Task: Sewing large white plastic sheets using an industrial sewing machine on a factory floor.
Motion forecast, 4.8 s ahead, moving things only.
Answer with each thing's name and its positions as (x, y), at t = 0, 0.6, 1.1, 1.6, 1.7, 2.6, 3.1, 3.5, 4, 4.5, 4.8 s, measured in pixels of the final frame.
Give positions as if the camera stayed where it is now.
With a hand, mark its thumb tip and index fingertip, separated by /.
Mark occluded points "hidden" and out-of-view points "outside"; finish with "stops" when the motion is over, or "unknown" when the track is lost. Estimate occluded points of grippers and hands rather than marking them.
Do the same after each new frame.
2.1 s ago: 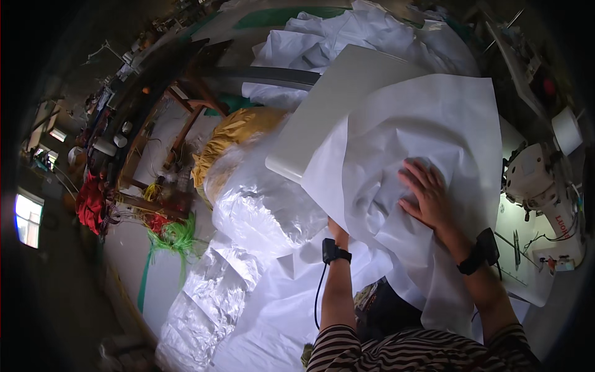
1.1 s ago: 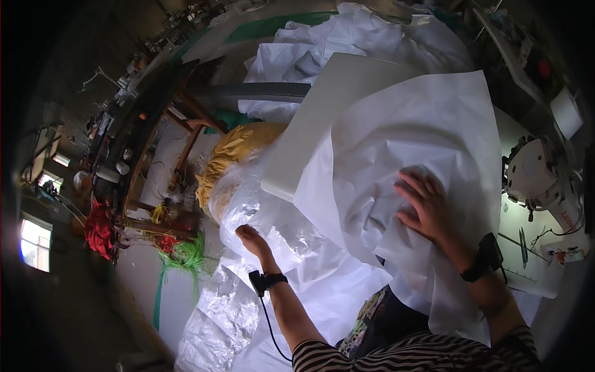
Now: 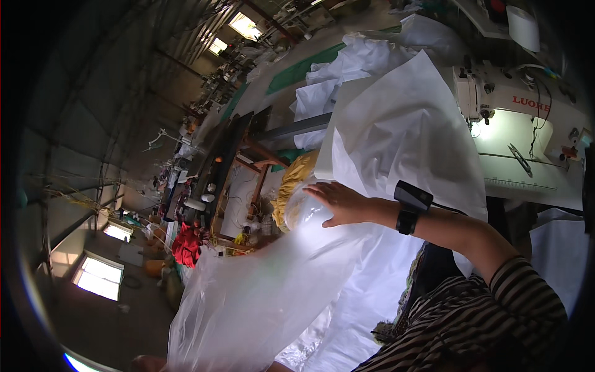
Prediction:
translucent plastic sheet: (265, 298) (270, 295) (403, 178) (408, 153) (407, 175) (407, 202) (431, 205) (427, 210) (433, 213) stops
opaque white woven sheet: (409, 144) (409, 144) (409, 144) (409, 144) (409, 144) (420, 173) (436, 182) (436, 194) (443, 198) (450, 197) (452, 196)
left hand: outside/(98, 367) (106, 171)/(92, 145) (351, 69)/(348, 71) (347, 53)/(344, 51) (378, 94)/(373, 90) (375, 140)/(381, 136) (452, 165)/(453, 143) (458, 159)/(456, 137) (465, 162)/(465, 147) (477, 153)/(486, 150) (478, 156)/(485, 155)
right hand: (326, 224)/(306, 188) (429, 258)/(427, 259) (478, 269)/(482, 268) (476, 267)/(478, 263) (473, 274)/(474, 272) (439, 224)/(451, 206) (469, 243)/(462, 249) (469, 214)/(475, 211) (467, 218)/(471, 213) (474, 216)/(477, 205) (473, 217)/(483, 196)

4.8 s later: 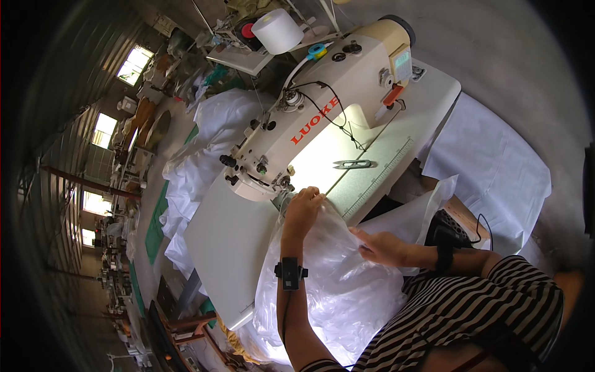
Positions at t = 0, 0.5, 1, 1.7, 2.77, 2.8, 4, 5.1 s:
translucent plastic sheet: (330, 284) (332, 284) (331, 285) (326, 278) (318, 272) (317, 273) (308, 270) (304, 259)
opaque white woven sheet: (321, 279) (323, 279) (322, 279) (314, 273) (305, 270) (303, 271) (298, 271) (286, 255)
left hand: (318, 202)/(323, 195) (319, 213)/(314, 204) (326, 222)/(311, 206) (309, 212)/(296, 198) (283, 226)/(268, 215) (282, 227)/(267, 216) (284, 277)/(265, 271) (263, 249)/(257, 240)
right hand: (361, 251)/(353, 227) (365, 254)/(346, 233) (310, 203)/(309, 197) (306, 199)/(300, 196) (324, 223)/(313, 204) (326, 229)/(317, 207) (375, 260)/(360, 239) (393, 293)/(394, 296)

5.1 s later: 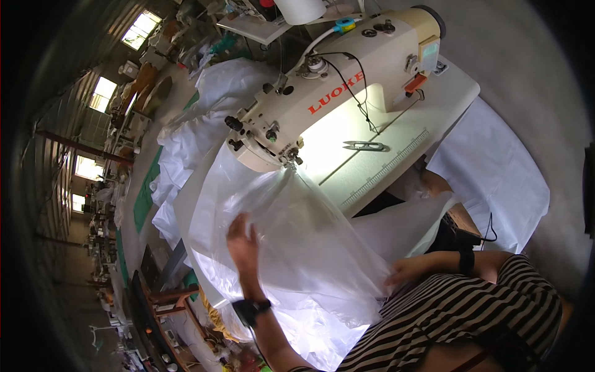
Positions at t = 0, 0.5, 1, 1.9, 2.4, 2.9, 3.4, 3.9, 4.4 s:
translucent plastic sheet: (297, 242) (287, 247) (278, 243) (277, 231) (272, 237) (267, 239) (269, 244) (279, 241) (273, 239)
opaque white woven sheet: (284, 237) (272, 243) (263, 239) (266, 227) (261, 233) (256, 236) (258, 241) (268, 237) (262, 235)
left hand: (255, 227)/(248, 217) (365, 265)/(363, 265) (271, 251)/(250, 245) (263, 255)/(246, 245) (311, 272)/(292, 266) (282, 301)/(273, 297) (351, 269)/(351, 269) (319, 304)/(331, 304) (298, 302)/(293, 299)
right hand: (386, 287)/(386, 290) (368, 258)/(366, 242) (365, 252)/(348, 236) (373, 278)/(367, 277) (386, 252)/(377, 232) (381, 243)/(376, 234) (387, 241)/(379, 237) (381, 228)/(370, 213) (376, 248)/(356, 229)

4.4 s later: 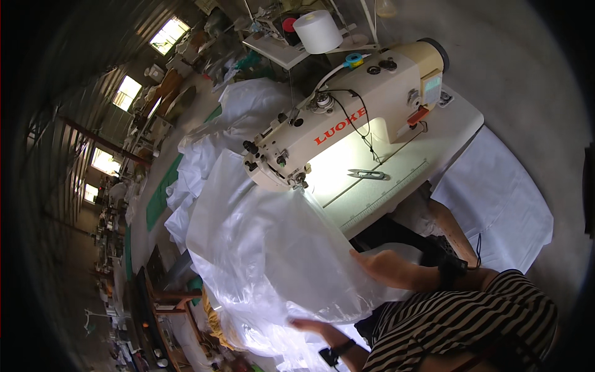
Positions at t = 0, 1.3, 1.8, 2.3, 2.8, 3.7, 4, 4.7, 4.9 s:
translucent plastic sheet: (279, 251) (266, 256) (260, 254) (260, 250) (256, 250) (267, 263) (272, 258) (263, 248) (258, 250)
opaque white woven sheet: (270, 246) (256, 248) (250, 246) (250, 242) (246, 245) (258, 254) (263, 249) (254, 238) (248, 240)
left hand: (296, 312)/(292, 310) (256, 320)/(238, 319) (237, 310)/(229, 305) (261, 282)/(259, 278) (214, 280)/(216, 280) (370, 294)/(366, 287) (356, 315)/(353, 301) (265, 232)/(251, 221) (255, 229)/(243, 219)
right hand: (371, 268)/(355, 249) (367, 285)/(362, 280) (375, 283)/(371, 275) (371, 287)/(366, 280) (372, 288)/(367, 281) (356, 270)/(358, 243) (377, 261)/(368, 239) (329, 223)/(321, 210) (322, 223)/(320, 207)

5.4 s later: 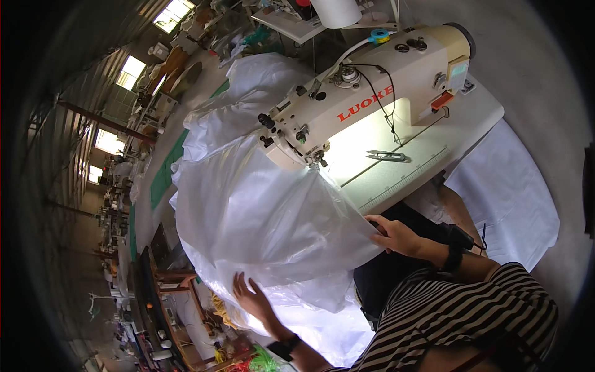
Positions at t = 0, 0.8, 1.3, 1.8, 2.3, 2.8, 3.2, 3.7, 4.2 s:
translucent plastic sheet: (265, 232) (267, 240) (268, 219) (260, 228) (260, 227) (261, 227) (259, 228) (255, 225) (249, 231)
opaque white woven sheet: (258, 225) (259, 230) (262, 209) (254, 220) (253, 223) (254, 222) (251, 224) (248, 220) (245, 226)
left hand: (260, 281)/(247, 273) (349, 280)/(341, 269) (272, 220)/(257, 212) (282, 253)/(271, 239) (278, 287)/(264, 277) (302, 259)/(287, 246) (293, 268)/(283, 262) (242, 246)/(240, 238) (310, 193)/(306, 190)
right hand: (373, 239)/(366, 221) (374, 234)/(363, 213) (351, 210)/(343, 195) (345, 209)/(337, 197) (348, 211)/(344, 202) (348, 206)/(346, 201) (335, 203)/(334, 198) (328, 193)/(331, 193) (326, 221)/(322, 212)

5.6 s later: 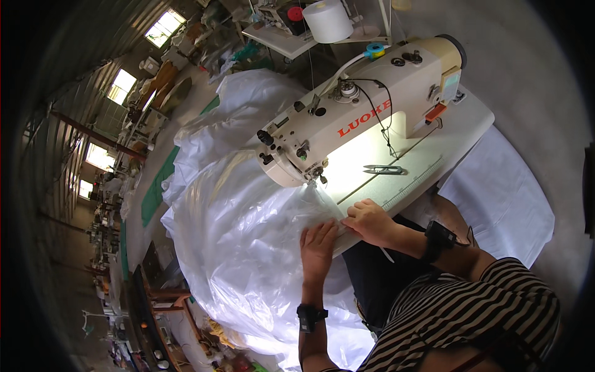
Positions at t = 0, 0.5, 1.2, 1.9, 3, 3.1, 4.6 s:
translucent plastic sheet: (251, 246) (234, 244) (236, 243) (234, 251) (249, 265) (250, 266) (200, 313)
opaque white woven sheet: (246, 242) (228, 240) (231, 238) (229, 247) (243, 262) (244, 263) (210, 323)
metal thread snips: (385, 170) (385, 170) (385, 170) (376, 174) (355, 192) stops
left hand: (331, 239)/(336, 226) (310, 214)/(315, 202) (305, 197)/(305, 186) (295, 191)/(291, 184) (324, 266)/(321, 250) (321, 268)/(321, 251) (281, 315)/(266, 319)
right hand: (350, 228)/(349, 224) (332, 210)/(331, 206) (353, 192)/(348, 185) (375, 180)/(377, 169) (352, 219)/(337, 214) (353, 229)/(335, 226) (82, 140)/(87, 135)

